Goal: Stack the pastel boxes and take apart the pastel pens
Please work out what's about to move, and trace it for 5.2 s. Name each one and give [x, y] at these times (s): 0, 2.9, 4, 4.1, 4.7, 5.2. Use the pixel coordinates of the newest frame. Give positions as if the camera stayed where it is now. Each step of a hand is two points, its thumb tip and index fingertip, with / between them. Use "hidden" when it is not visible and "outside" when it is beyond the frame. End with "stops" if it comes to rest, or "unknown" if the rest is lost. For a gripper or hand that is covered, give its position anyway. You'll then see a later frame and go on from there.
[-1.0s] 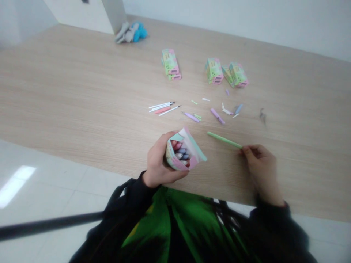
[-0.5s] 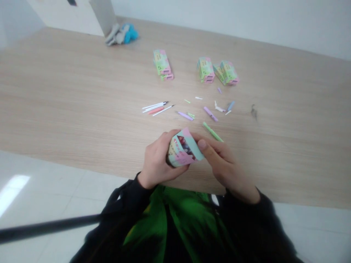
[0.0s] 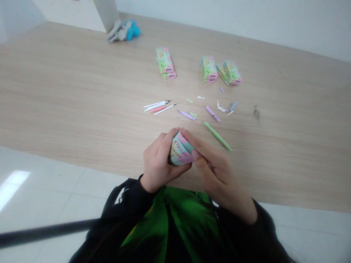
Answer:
pastel pen box: [182, 149] [177, 67] stops
pastel pen box: [210, 66] [209, 59] [165, 119] [167, 132] [185, 157] [186, 157]
left hand: [192, 157]/[181, 128] [172, 60]/[171, 55] [179, 131]/[164, 102] [181, 144]/[171, 117] [187, 165]/[189, 143] [189, 168]/[189, 144]
right hand: [191, 156]/[179, 129] [207, 70]/[219, 64] [171, 140]/[163, 127] [180, 136]/[172, 125] [190, 157]/[178, 154] [196, 156]/[189, 141]

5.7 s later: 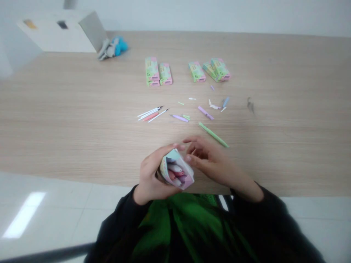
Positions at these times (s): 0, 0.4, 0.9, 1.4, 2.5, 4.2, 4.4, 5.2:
green pen: [213, 134] [207, 130] [219, 151] [190, 166] [159, 163] hidden [225, 111] [191, 127]
pastel pen box: [176, 170] [174, 172] [171, 168] [173, 171] [166, 160] [162, 143] [163, 141] [171, 141]
left hand: [188, 178]/[179, 146] [185, 177]/[177, 147] [183, 179]/[176, 146] [184, 181]/[180, 150] [180, 171]/[166, 139] [174, 154]/[157, 130] [173, 152]/[155, 129] [180, 153]/[164, 129]
right hand: [188, 151]/[187, 140] [215, 135]/[215, 135] [225, 156]/[226, 152] [183, 172]/[181, 164] [171, 161]/[169, 167] unknown

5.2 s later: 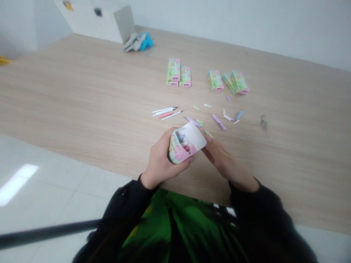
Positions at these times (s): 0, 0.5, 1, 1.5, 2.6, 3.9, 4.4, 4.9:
pastel pen box: [185, 143] [184, 145] [186, 149] [184, 147] [172, 146] [185, 69] stops
left hand: [191, 156]/[182, 130] [193, 155]/[182, 128] [196, 154]/[184, 124] [196, 154]/[179, 124] [178, 153]/[174, 143] [172, 65]/[173, 63] [174, 70]/[175, 67] [173, 68]/[175, 66]
right hand: [203, 134]/[185, 133] [191, 143]/[178, 127] [188, 136]/[187, 135] [188, 156]/[192, 135] [185, 155]/[182, 149] [176, 73]/[179, 70] [185, 70]/[187, 66] [210, 79]/[216, 79]

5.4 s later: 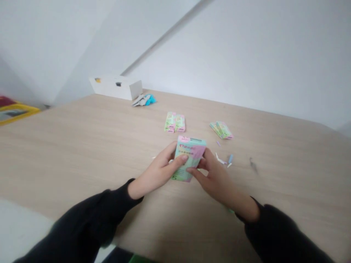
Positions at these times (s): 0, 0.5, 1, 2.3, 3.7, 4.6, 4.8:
pastel pen box: [188, 157] [184, 195] [202, 128] [188, 125] stops
pastel pen box: [224, 130] [224, 130] [224, 130] hidden [192, 214] [184, 230] [185, 232]
left hand: [188, 155]/[191, 148] [194, 208]/[183, 183] [151, 179]/[155, 176] [151, 185]/[156, 177] [200, 223]/[193, 199] [205, 242]/[190, 199] [204, 241]/[195, 204]
right hand: [186, 169]/[189, 155] [184, 211]/[179, 195] [203, 129]/[201, 128] unknown

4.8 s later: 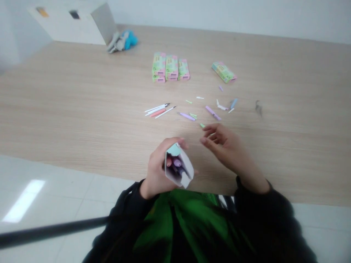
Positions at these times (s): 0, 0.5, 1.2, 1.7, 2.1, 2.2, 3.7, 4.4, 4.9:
green pen: [202, 126] [232, 116] [240, 129] [246, 137] [264, 101] [267, 95] [224, 138] stops
pastel pen box: [178, 165] [178, 168] [175, 169] [176, 171] [176, 170] [175, 169] hidden [162, 120] [168, 128]
left hand: [196, 170]/[186, 142] [192, 169]/[189, 143] [188, 169]/[185, 161] [188, 169]/[190, 155] [190, 173]/[187, 149] [187, 171]/[184, 146] unknown
right hand: [201, 140]/[204, 132] [227, 133]/[227, 133] [192, 166]/[185, 158] [186, 167]/[180, 169] unknown

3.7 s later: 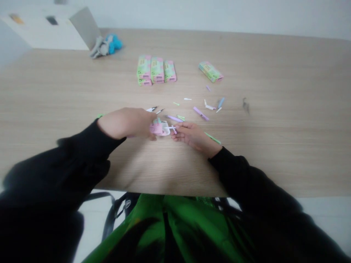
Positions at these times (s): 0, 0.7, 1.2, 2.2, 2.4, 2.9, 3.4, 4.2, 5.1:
pastel pen box: hidden [150, 125] [156, 133] [153, 127] [154, 129] [160, 135] [161, 137] hidden hidden
right hand: [173, 129]/[173, 130] [184, 124]/[182, 123] [170, 130]/[168, 128] [188, 124]/[187, 127] [185, 125]/[181, 122] [172, 139]/[166, 136] [167, 150]/[161, 152] [164, 140]/[162, 134] [171, 122]/[164, 128]

